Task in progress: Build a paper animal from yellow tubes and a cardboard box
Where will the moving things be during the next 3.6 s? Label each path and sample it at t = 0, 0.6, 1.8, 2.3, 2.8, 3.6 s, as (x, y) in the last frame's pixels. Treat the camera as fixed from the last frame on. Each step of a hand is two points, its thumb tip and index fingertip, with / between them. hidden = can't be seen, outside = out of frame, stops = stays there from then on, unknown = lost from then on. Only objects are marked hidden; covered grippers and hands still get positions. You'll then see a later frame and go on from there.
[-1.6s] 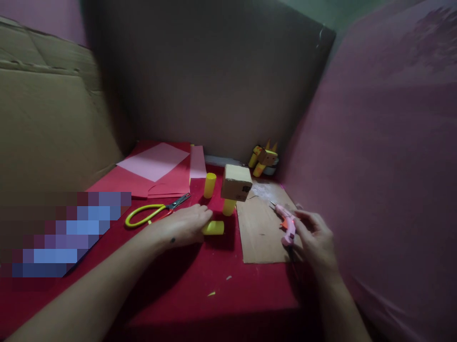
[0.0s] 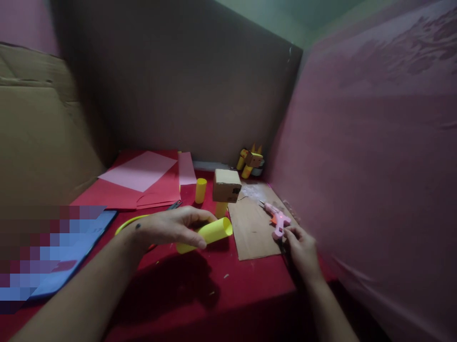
pink hot glue gun: (278, 218) (284, 216) (277, 235) (271, 234) stops
right hand: (286, 228)/(282, 234) (278, 222)/(289, 216) (265, 259)/(261, 248) (259, 257)/(250, 230) unknown

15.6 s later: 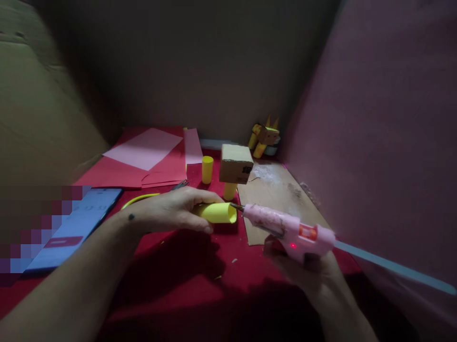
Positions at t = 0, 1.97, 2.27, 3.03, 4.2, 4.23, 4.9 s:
pink hot glue gun: hidden (291, 231) (292, 237) (293, 241) (295, 246) stops

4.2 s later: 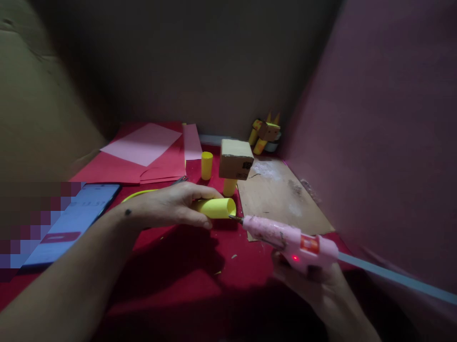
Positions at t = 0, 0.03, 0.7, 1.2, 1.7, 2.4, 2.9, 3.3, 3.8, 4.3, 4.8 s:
long yellow paper tube: (209, 209) (209, 209) (209, 208) (208, 208) (209, 208) (208, 208) (208, 208) (204, 204) (198, 194) (190, 184) (177, 173)
pink hot glue gun: (294, 243) (294, 243) (295, 243) (294, 244) (294, 245) (293, 244) (294, 245) (303, 215) (291, 195) (291, 191) (293, 187)
left hand: (215, 228)/(223, 214) (215, 228)/(223, 213) (216, 228)/(223, 213) (215, 227)/(223, 212) (215, 228)/(222, 211) (215, 227)/(222, 211) (214, 228)/(223, 211) (208, 223)/(222, 206) (204, 209)/(214, 198) (202, 191)/(212, 180) (192, 174)/(197, 165)
right hand: (272, 266)/(272, 259) (272, 266)/(272, 258) (274, 266)/(267, 250) (272, 266)/(266, 255) (271, 264)/(263, 237) (272, 264)/(266, 248) (274, 267)/(263, 235) (290, 231)/(281, 200) (295, 203)/(295, 187) (282, 192)/(281, 177) (234, 175)/(252, 138)

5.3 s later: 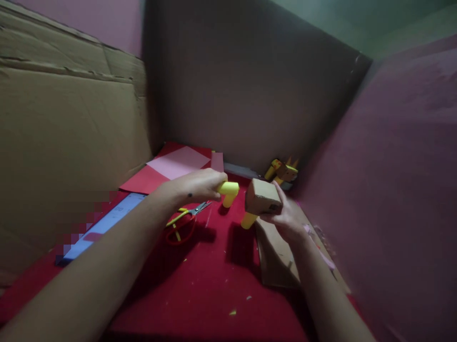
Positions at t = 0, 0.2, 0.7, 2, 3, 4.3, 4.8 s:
long yellow paper tube: (222, 188) (230, 185) (234, 191) (236, 193) (236, 196) stops
left hand: (221, 198)/(224, 194) (221, 194)/(227, 193) (225, 204)/(229, 201) (225, 205)/(231, 201) (225, 211)/(232, 205) (222, 210)/(229, 211) unknown
right hand: (260, 214)/(273, 180) (259, 214)/(265, 182) (258, 214)/(269, 182) (258, 216)/(268, 182) (258, 216)/(267, 184) (259, 215)/(259, 197) (257, 216)/(259, 201)

